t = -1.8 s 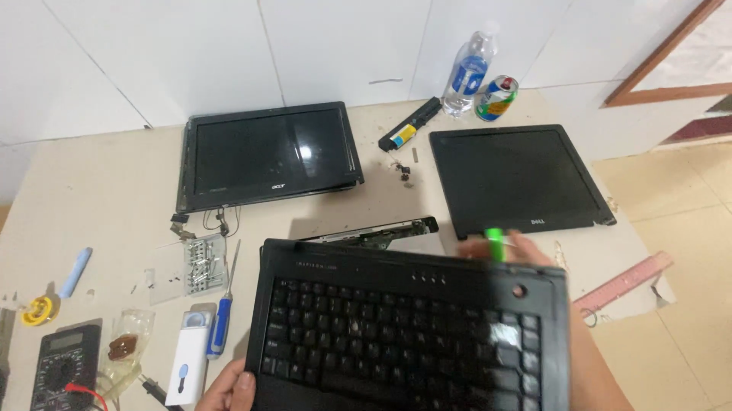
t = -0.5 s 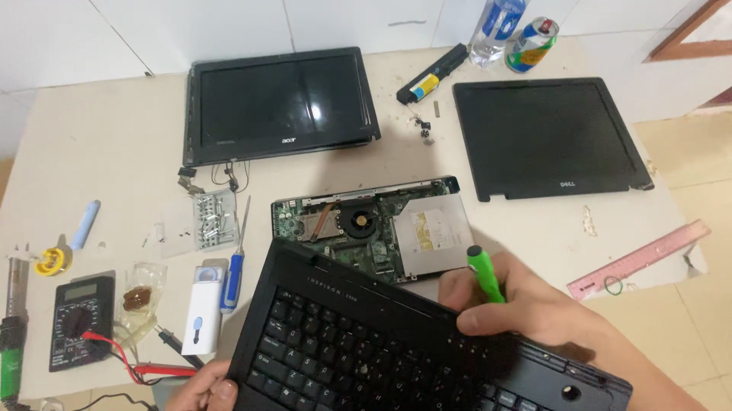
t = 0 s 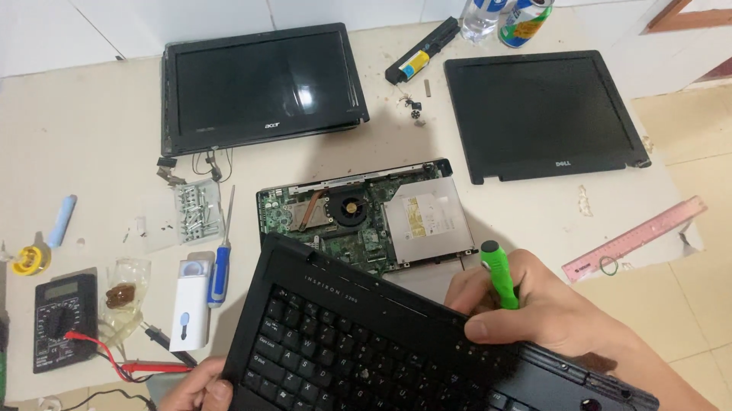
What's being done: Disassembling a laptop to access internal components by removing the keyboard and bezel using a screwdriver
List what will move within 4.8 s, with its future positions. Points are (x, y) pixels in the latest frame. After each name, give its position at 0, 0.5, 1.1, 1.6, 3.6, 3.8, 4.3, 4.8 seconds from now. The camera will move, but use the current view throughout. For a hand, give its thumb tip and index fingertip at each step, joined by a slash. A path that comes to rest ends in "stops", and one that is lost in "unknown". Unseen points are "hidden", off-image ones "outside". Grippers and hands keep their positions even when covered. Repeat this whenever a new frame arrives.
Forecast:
black laptop keyboard and palmrest assembly: (400, 382) (397, 380) (394, 386) (382, 381) (322, 390) (312, 384) (373, 237) (449, 223)
green-handled screwdriver: (502, 281) (495, 290) (463, 303) (449, 296) (147, 208) (226, 169) (494, 246) (604, 227)
left hand: (227, 379)/(248, 370) (227, 390)/(244, 370) (235, 388)/(252, 373) (234, 399)/(248, 377) outside outside (242, 285)/(254, 265) (320, 250)/(316, 237)
right hand: (463, 331)/(451, 335) (454, 319)/(473, 329) (447, 328)/(479, 325) (441, 316)/(462, 324) (151, 217)/(166, 209) (211, 187)/(244, 180) (478, 248)/(468, 211) (582, 221)/(585, 204)

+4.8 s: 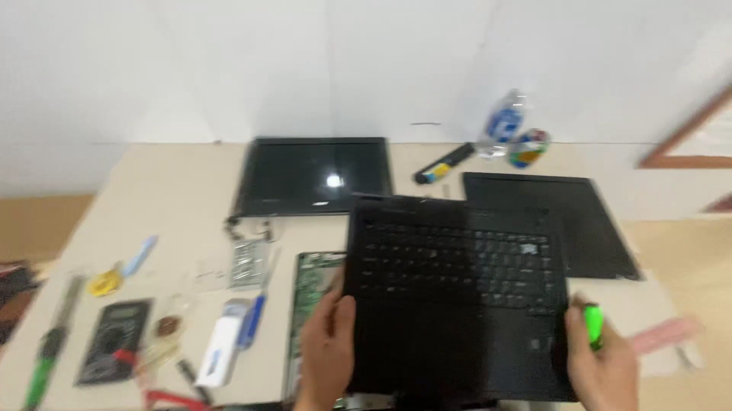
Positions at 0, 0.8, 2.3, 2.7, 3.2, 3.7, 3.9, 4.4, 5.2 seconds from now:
black laptop keyboard and palmrest assembly: (457, 299) (511, 292) (537, 223) stops
green-handled screwdriver: (592, 323) (638, 346) (562, 358) (445, 397) (340, 408) outside outside outside outside
left hand: (348, 304)/(345, 294) (421, 264)/(428, 265) (439, 365)/(440, 341) (392, 388)/(396, 392) (318, 364)/(328, 357) (295, 400)/(306, 403) (307, 406)/(315, 404) (292, 393)/(303, 391) outside
right hand: (572, 314)/(578, 302) (613, 338)/(603, 327) (590, 339)/(566, 348) (475, 384)/(449, 391) outside unknown

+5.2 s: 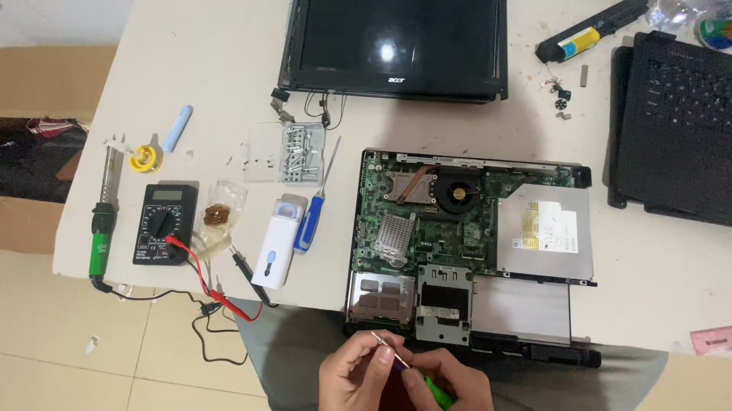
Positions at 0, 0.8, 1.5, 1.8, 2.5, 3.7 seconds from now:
green-handled screwdriver: (421, 380) (430, 375) (464, 331) (462, 328) (457, 332) (472, 302)
small silver heatsink: (392, 236) (392, 236) (399, 232) (399, 234) (400, 234) (400, 271)
left hand: (390, 343)/(404, 345) (403, 340)/(415, 341) (412, 246)/(385, 211) (413, 246)/(387, 209) (417, 246)/(391, 215) (387, 272)/(407, 235)
right hand: (404, 369)/(407, 371) (412, 365)/(412, 369) (466, 337)/(456, 336) (466, 333)/(455, 333) (461, 334)/(450, 332) (453, 302)/(436, 294)

